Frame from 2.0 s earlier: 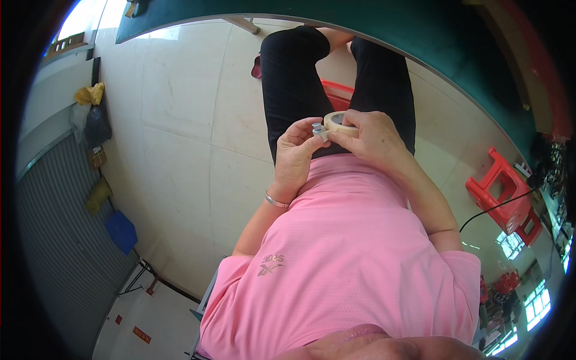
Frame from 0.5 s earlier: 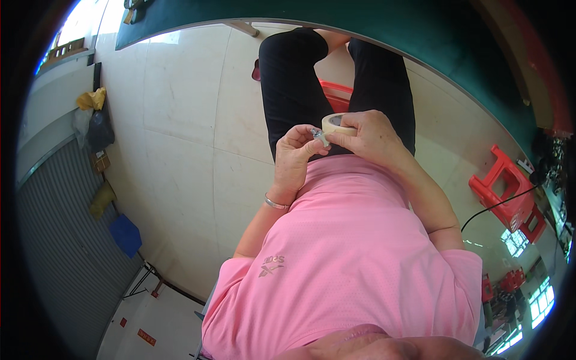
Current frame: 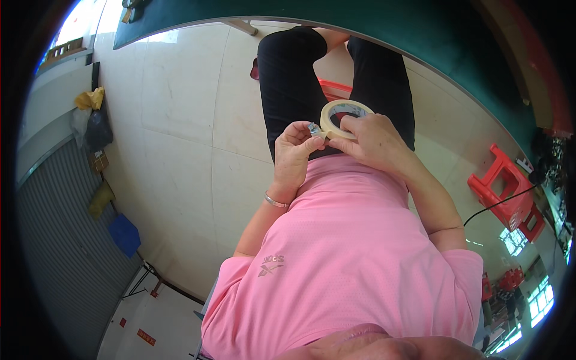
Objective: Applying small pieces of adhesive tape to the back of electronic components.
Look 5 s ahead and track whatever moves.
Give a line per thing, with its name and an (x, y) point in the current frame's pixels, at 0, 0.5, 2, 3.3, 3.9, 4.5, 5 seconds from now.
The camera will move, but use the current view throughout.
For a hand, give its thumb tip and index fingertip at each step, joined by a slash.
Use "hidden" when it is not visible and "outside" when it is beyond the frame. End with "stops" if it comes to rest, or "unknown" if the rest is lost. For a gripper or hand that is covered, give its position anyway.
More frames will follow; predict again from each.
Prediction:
roll of beige masking tape: (346, 120) (345, 117) (344, 125) (348, 121) (354, 120) stops
left hand: (320, 138)/(316, 125) (319, 139)/(320, 124) (327, 144)/(323, 125) (325, 140)/(325, 130) (323, 139)/(324, 127) (334, 145)/(329, 133) (328, 143)/(330, 130)

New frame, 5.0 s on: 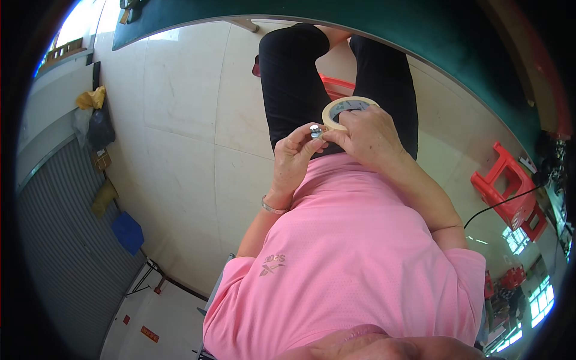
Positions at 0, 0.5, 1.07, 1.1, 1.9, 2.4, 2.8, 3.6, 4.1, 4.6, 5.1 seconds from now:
roll of beige masking tape: (349, 115) (344, 119) (349, 125) (349, 125) hidden hidden (358, 145) (367, 143) (372, 134) stops
small silver electronic component: (316, 132) (312, 133) (321, 135) (321, 134) (332, 136) (347, 156) (337, 150) (314, 136) hidden hidden hidden
left hand: (321, 139)/(323, 126) (319, 140)/(320, 127) (324, 141)/(323, 131) (325, 141)/(324, 131) (336, 142)/(332, 134) (350, 158)/(348, 151) (342, 157)/(342, 146) (316, 138)/(316, 129) unknown
right hand: (327, 135)/(346, 127) (324, 138)/(344, 132) (330, 138)/(336, 130) (330, 137)/(335, 131) (343, 137)/(344, 139) (355, 156)/(355, 157) (359, 146)/(361, 150) (368, 154)/(369, 112) (376, 122)/(357, 97) (373, 122)/(353, 101) (373, 123)/(353, 103)

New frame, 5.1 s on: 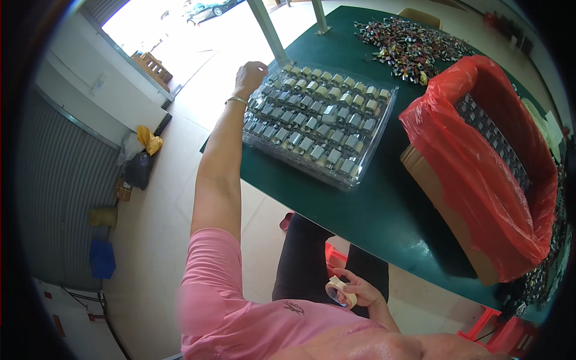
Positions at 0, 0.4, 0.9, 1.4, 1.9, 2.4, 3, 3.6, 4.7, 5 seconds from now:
roll of beige masking tape: (341, 292) (340, 293) (342, 295) (342, 295) (325, 296) (329, 290) (325, 291) (329, 295) stops
small silver electronic component: hidden hidden (274, 74) (253, 211) (300, 291) (303, 288) (306, 284) (318, 294) stops
left hand: (270, 72)/(270, 69) (277, 80)/(278, 72) (277, 76)/(276, 72) (253, 197)/(258, 197) (316, 292)/(314, 289) (319, 290)/(316, 291) (304, 284)/(311, 275) (314, 291)/(323, 285) (319, 289)/(326, 287) (322, 294)/(326, 289)
right hand: (345, 287)/(337, 271) (344, 287)/(334, 271) (346, 288)/(339, 270) (344, 291)/(342, 272) (321, 300)/(324, 281) (326, 292)/(327, 289) (323, 290)/(328, 293) (322, 293)/(328, 299) stops

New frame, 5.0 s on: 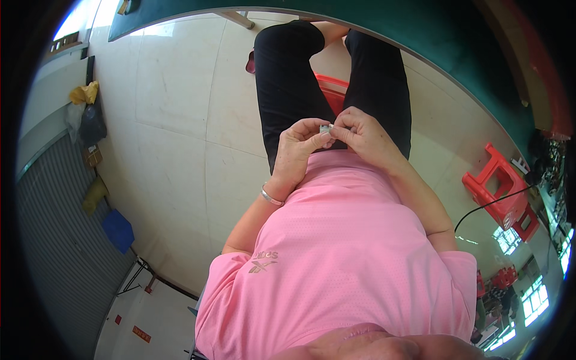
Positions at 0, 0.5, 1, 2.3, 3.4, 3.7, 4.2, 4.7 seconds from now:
roll of beige masking tape: (339, 130) (343, 129) (343, 127) (344, 128) (341, 130) (345, 128) (343, 160) (358, 207)
small silver electronic component: (325, 131) (323, 130) (324, 130) (322, 130) (320, 134) (322, 138) (317, 164) (340, 211)
left hand: (328, 133)/(329, 124) (322, 131)/(325, 120) (324, 131)/(324, 118) (324, 137)/(322, 123) (326, 139)/(325, 128) (329, 145)/(326, 133) (320, 168)/(323, 158) (341, 214)/(343, 203)
right hand: (332, 132)/(335, 134) (330, 132)/(337, 132) (331, 132)/(338, 126) (336, 136)/(343, 121) (326, 138)/(347, 124) (333, 147)/(346, 130) (328, 175)/(344, 173) (346, 217)/(358, 209)

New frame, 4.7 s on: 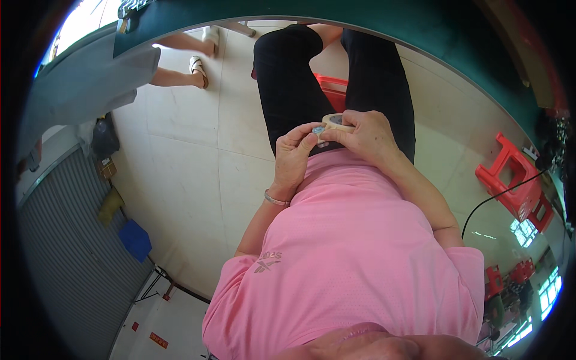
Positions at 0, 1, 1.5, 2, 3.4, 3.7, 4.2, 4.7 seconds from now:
roll of beige masking tape: (339, 123) (338, 131) (333, 116) (327, 113) (327, 95) (335, 95) (333, 103) (338, 94)
small silver electronic component: (319, 132) (321, 145) (315, 126) (313, 122) (306, 108) (309, 111) (311, 115) (313, 105)
left hand: (319, 134)/(322, 123) (317, 147)/(323, 136) (316, 134)/(316, 122) (320, 133)/(315, 115) (306, 107)/(315, 102) (312, 111)/(315, 104) (318, 123)/(317, 108) (316, 111)/(315, 100)
right hand: (324, 133)/(343, 132) (329, 144)/(347, 144) (321, 128)/(340, 126) (320, 127)/(336, 128) (314, 108)/(331, 113) (317, 110)/(337, 108) (320, 116)/(332, 112) (323, 103)/(323, 102)

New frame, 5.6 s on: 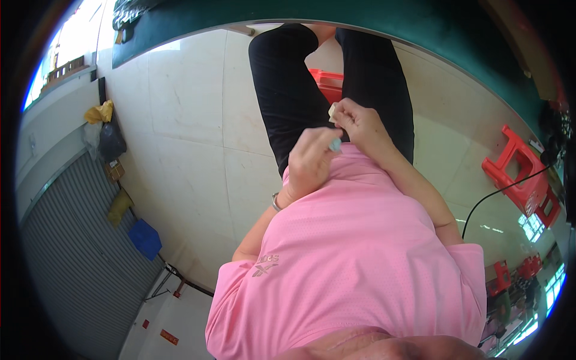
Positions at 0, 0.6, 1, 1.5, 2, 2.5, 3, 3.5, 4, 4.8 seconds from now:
roll of beige masking tape: (336, 112) (341, 104) (343, 111) (331, 90) (327, 90) (327, 91) (327, 88) (326, 97) (331, 123) (338, 101)
small silver electronic component: (335, 145) (309, 126) (234, 102) hidden hidden hidden hidden hidden hidden hidden
small silver electronic component: hidden hidden hidden hidden hidden hidden hidden (278, 113) (295, 132) (279, 125)
left hand: (331, 138)/(331, 126) (308, 122)/(318, 116) (223, 95)/(241, 86) unknown
right hand: (337, 114)/(337, 119) (343, 107)/(339, 85) (350, 111)/(342, 78) (334, 78)/(321, 59) (328, 77)/(317, 60) (329, 79)/(317, 62) (331, 79)/(317, 61) (333, 100)/(320, 73) (327, 133)/(323, 106) (337, 110)/(336, 110)

